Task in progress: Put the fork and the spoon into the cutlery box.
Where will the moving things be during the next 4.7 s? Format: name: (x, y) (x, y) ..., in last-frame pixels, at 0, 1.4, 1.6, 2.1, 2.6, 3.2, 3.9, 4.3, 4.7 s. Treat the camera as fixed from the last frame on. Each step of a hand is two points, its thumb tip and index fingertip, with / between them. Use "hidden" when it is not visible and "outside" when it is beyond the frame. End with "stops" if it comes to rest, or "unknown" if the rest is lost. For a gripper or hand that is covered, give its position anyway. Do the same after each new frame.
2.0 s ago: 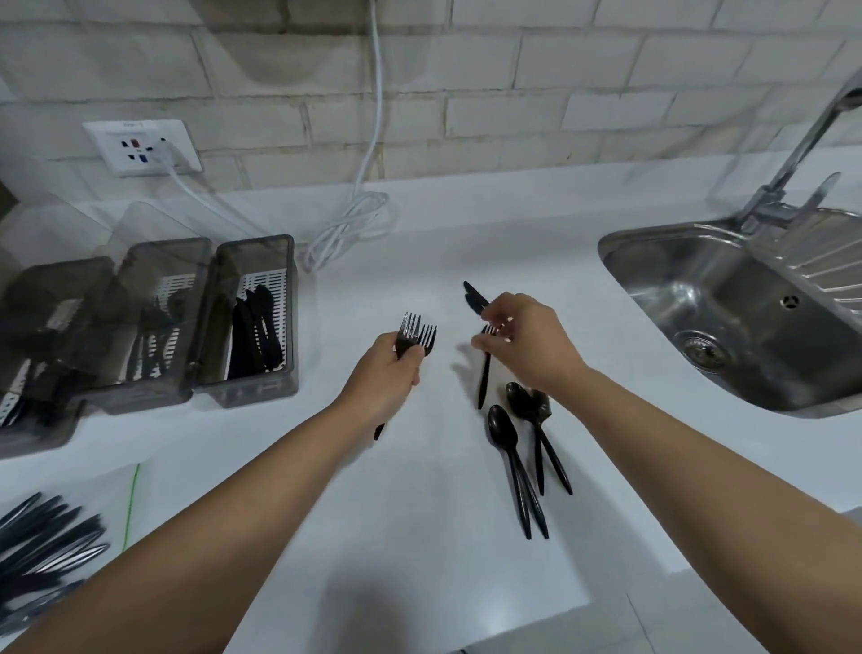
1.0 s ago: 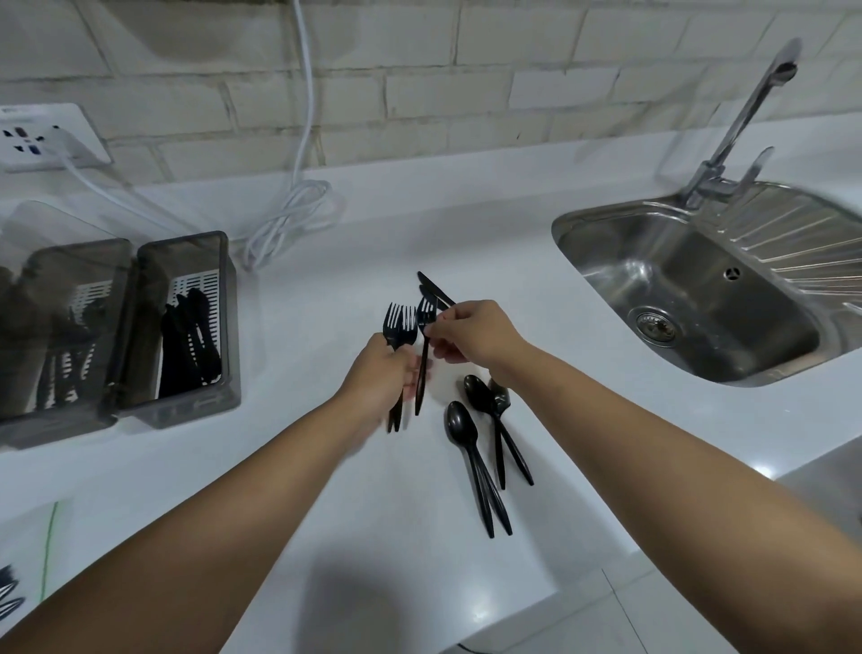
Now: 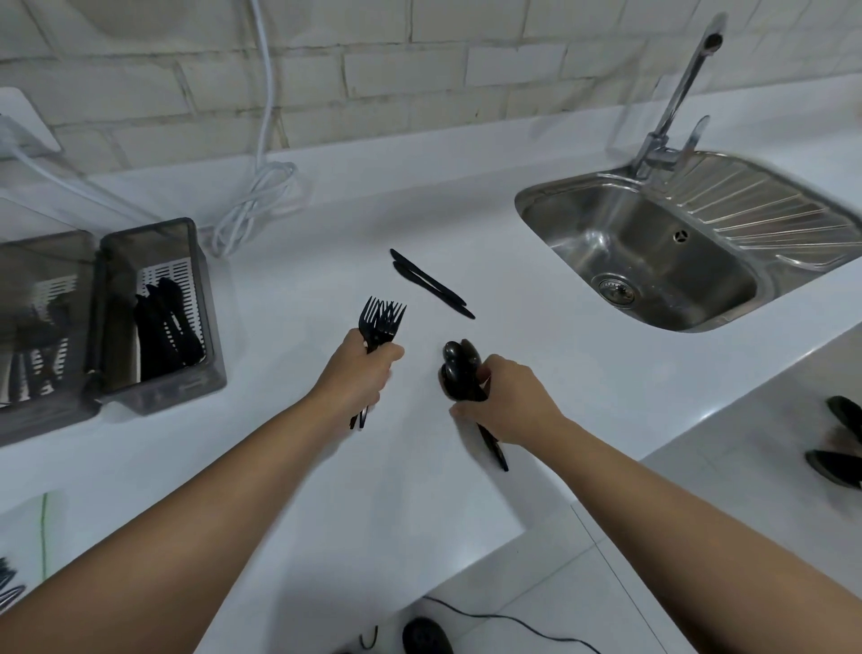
bunch of black plastic forks: (370, 356) (292, 324) (194, 331) outside outside outside outside outside outside
bunch of black plastic spoons: (474, 398) (377, 294) (283, 295) (21, 307) outside outside outside outside outside
left hand: (396, 350)/(380, 354) (287, 335)/(317, 311) (196, 341)/(227, 309) outside outside outside (37, 355)/(32, 367) outside outside
right hand: (454, 408)/(478, 384) (369, 300)/(357, 297) (275, 305)/(261, 299) (20, 315)/(3, 311) outside outside outside outside outside

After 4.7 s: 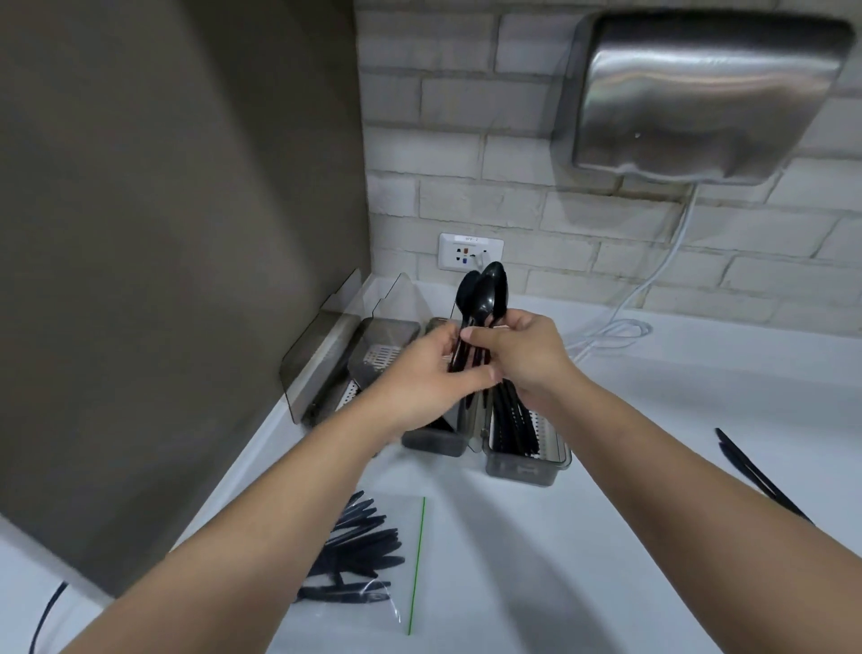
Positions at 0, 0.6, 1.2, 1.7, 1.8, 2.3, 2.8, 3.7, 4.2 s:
bunch of black plastic spoons: (478, 340) (451, 351) (429, 349) (318, 357) (310, 365) (342, 384) (371, 391) stops
left hand: (502, 372)/(490, 337) (457, 375)/(428, 320) (431, 369)/(449, 340) (314, 378)/(314, 351) (303, 387)/(301, 363) (327, 410)/(329, 396) (355, 389)/(353, 378) (347, 353)/(347, 331) (605, 395)/(591, 347)
right hand: (463, 335)/(467, 328) (441, 353)/(443, 355) (426, 337)/(427, 358) (423, 338)/(425, 318) (425, 340)/(428, 318) (448, 343)/(448, 329) (470, 354)/(469, 342) (456, 372)/(455, 359) (667, 407)/(668, 390)

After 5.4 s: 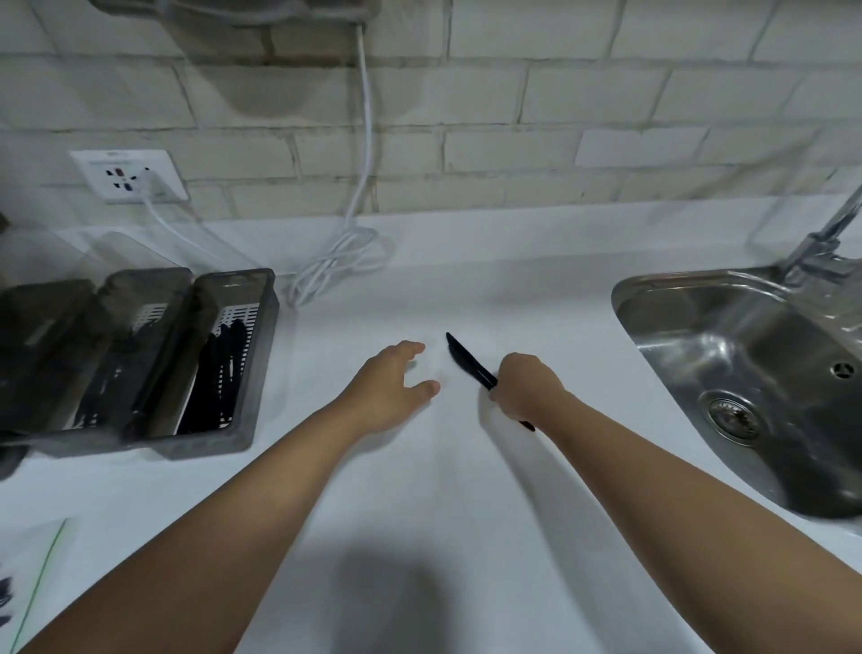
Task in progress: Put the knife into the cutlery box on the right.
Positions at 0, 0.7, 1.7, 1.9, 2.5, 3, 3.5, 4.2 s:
black plastic knife: (490, 386) (437, 358) (179, 352) (192, 355) hidden hidden hidden hidden
black plastic knife: (489, 376) (428, 339) (204, 330) (211, 334) hidden hidden hidden hidden
smoky transparent cutlery box lid: (40, 344) (40, 344) (40, 344) (40, 344) (40, 344) (4, 301) (18, 307) (102, 357)
smoky transparent cutlery box lid: (124, 330) (124, 330) (124, 330) (124, 330) (124, 330) (101, 331) (115, 322) (192, 363)
left hand: (439, 382)/(423, 342) (426, 339)/(426, 350) (187, 343)/(180, 357) (195, 349)/(188, 347) (158, 332)/(167, 332) outside outside (75, 417)/(91, 379)
right hand: (507, 391)/(508, 394) (445, 364)/(447, 375) (226, 340)/(224, 340) (233, 340)/(231, 343) (207, 325)/(206, 340) outside/(32, 296) (14, 340)/(51, 310) (174, 393)/(219, 352)

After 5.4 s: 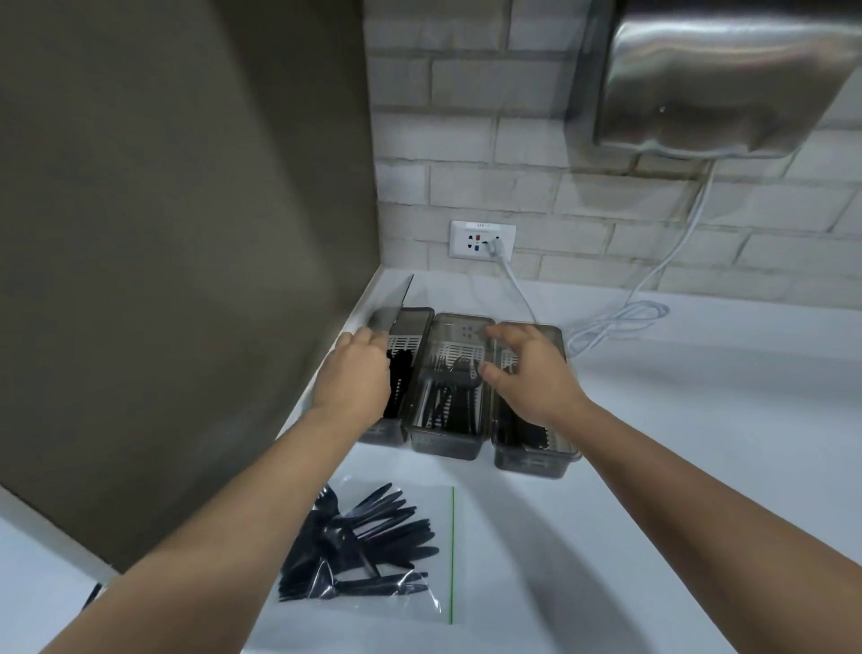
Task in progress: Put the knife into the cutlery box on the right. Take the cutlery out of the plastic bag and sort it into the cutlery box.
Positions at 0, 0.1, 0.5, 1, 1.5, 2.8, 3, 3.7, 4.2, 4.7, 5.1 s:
smoky transparent cutlery box lid: (377, 330) (384, 340) (382, 364) stops
clear zip bag with green seal: (369, 546) (369, 546) (369, 546) (369, 546) (361, 536) (385, 552) (390, 544) (401, 533) (403, 533) (401, 537) (431, 508)
bunch of mixed black plastic cutlery: (356, 542) (356, 542) (356, 542) (356, 542) (356, 542) (352, 565) (355, 557) (369, 552) (369, 557) (368, 561) (438, 523)
left hand: (375, 359)/(380, 331) (391, 364)/(393, 341) (417, 392)/(411, 367) (431, 452)/(422, 424) (481, 554)/(440, 544) (460, 549)/(451, 530) (460, 547)/(459, 537) (461, 523)/(458, 560) (465, 521)/(465, 536) (463, 513)/(462, 540) (411, 481)/(400, 502)
right hand: (481, 364)/(485, 325) (482, 369)/(486, 330) (471, 393)/(472, 354) (456, 462)/(445, 426) (482, 528)/(468, 506) (477, 535)/(471, 534) (483, 537)/(474, 543) (491, 523)/(495, 547) (474, 502)/(482, 547) (475, 505)/(473, 542) (497, 501)/(510, 530)

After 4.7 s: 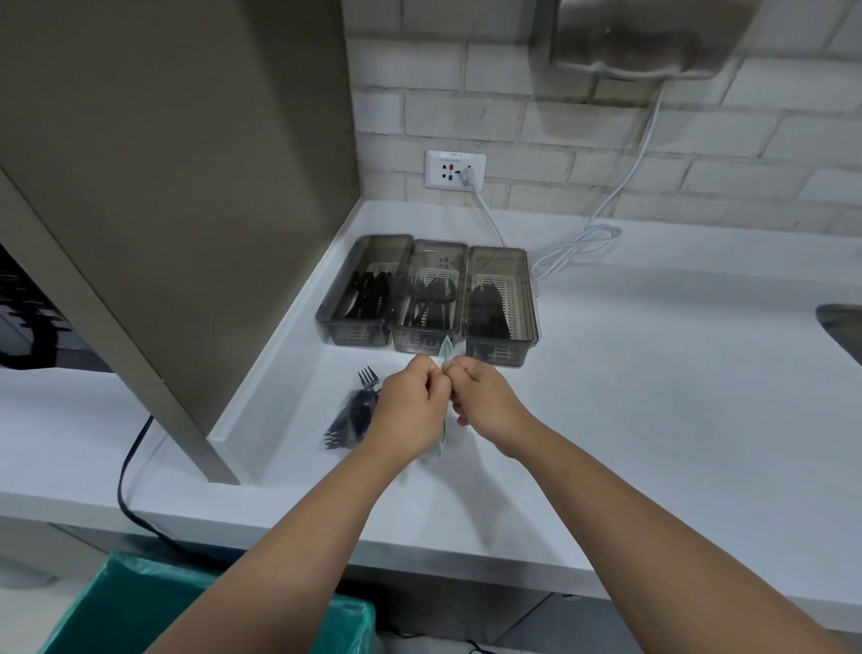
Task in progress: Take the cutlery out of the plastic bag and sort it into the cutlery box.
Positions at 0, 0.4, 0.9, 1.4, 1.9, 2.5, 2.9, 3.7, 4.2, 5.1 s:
clear zip bag with green seal: (388, 407) (412, 386) (394, 404) (387, 409) (405, 385) (417, 340) (479, 319) (491, 321) (471, 320) (476, 329)
bunch of mixed black plastic cutlery: (361, 411) (416, 385) (393, 407) (376, 413) (396, 389) (416, 349) (488, 325) (510, 332) (489, 336) (494, 346)
left hand: (436, 369)/(436, 389) (394, 349)/(385, 364) (410, 358)/(410, 358) (440, 378)/(430, 378) (374, 382)/(410, 452) (401, 323)/(427, 328) (453, 294)/(484, 308) (467, 298)/(485, 307) (459, 315)/(471, 314) (450, 316)/(497, 328)
right hand: (446, 366)/(445, 391) (464, 365)/(475, 388) (468, 372)/(455, 376) (427, 433)/(430, 388) (419, 392)/(438, 338) (461, 387)/(478, 352) (532, 346)/(524, 338) (520, 349)/(507, 342) (492, 350)/(473, 345) (472, 384)/(467, 358)

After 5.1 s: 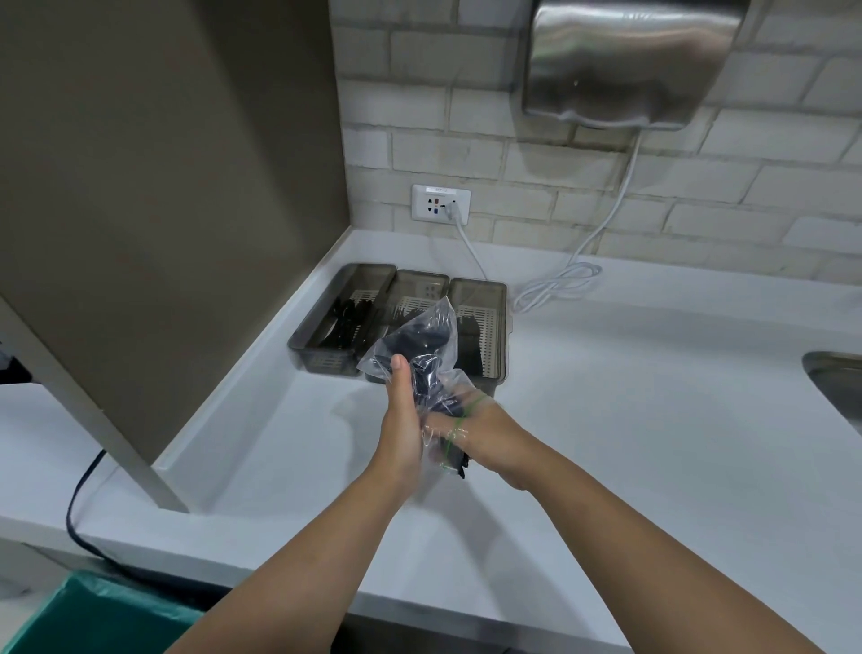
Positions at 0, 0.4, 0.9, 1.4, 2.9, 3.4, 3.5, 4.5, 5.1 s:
clear zip bag with green seal: (422, 371) (429, 371) (428, 376) (409, 395) (357, 422) (350, 421) stops
bunch of mixed black plastic cutlery: (431, 391) (440, 394) (440, 396) (430, 412) (473, 381) (484, 365) (480, 362) (501, 384) (503, 369)
left hand: (402, 354)/(453, 367) (412, 351)/(443, 355) (386, 345)/(403, 348) (360, 355)/(372, 362) (347, 381)/(288, 371) (392, 355)/(349, 344) (454, 335)/(430, 338) (528, 358)/(545, 378) (543, 388)/(549, 378)
right hand: (419, 424)/(416, 398) (432, 429)/(429, 402) (431, 435)/(436, 414) (432, 447)/(439, 446) (472, 425)/(477, 418) (480, 409)/(485, 402) (473, 407)/(476, 396) (488, 411)/(480, 410) (487, 406)/(490, 413)

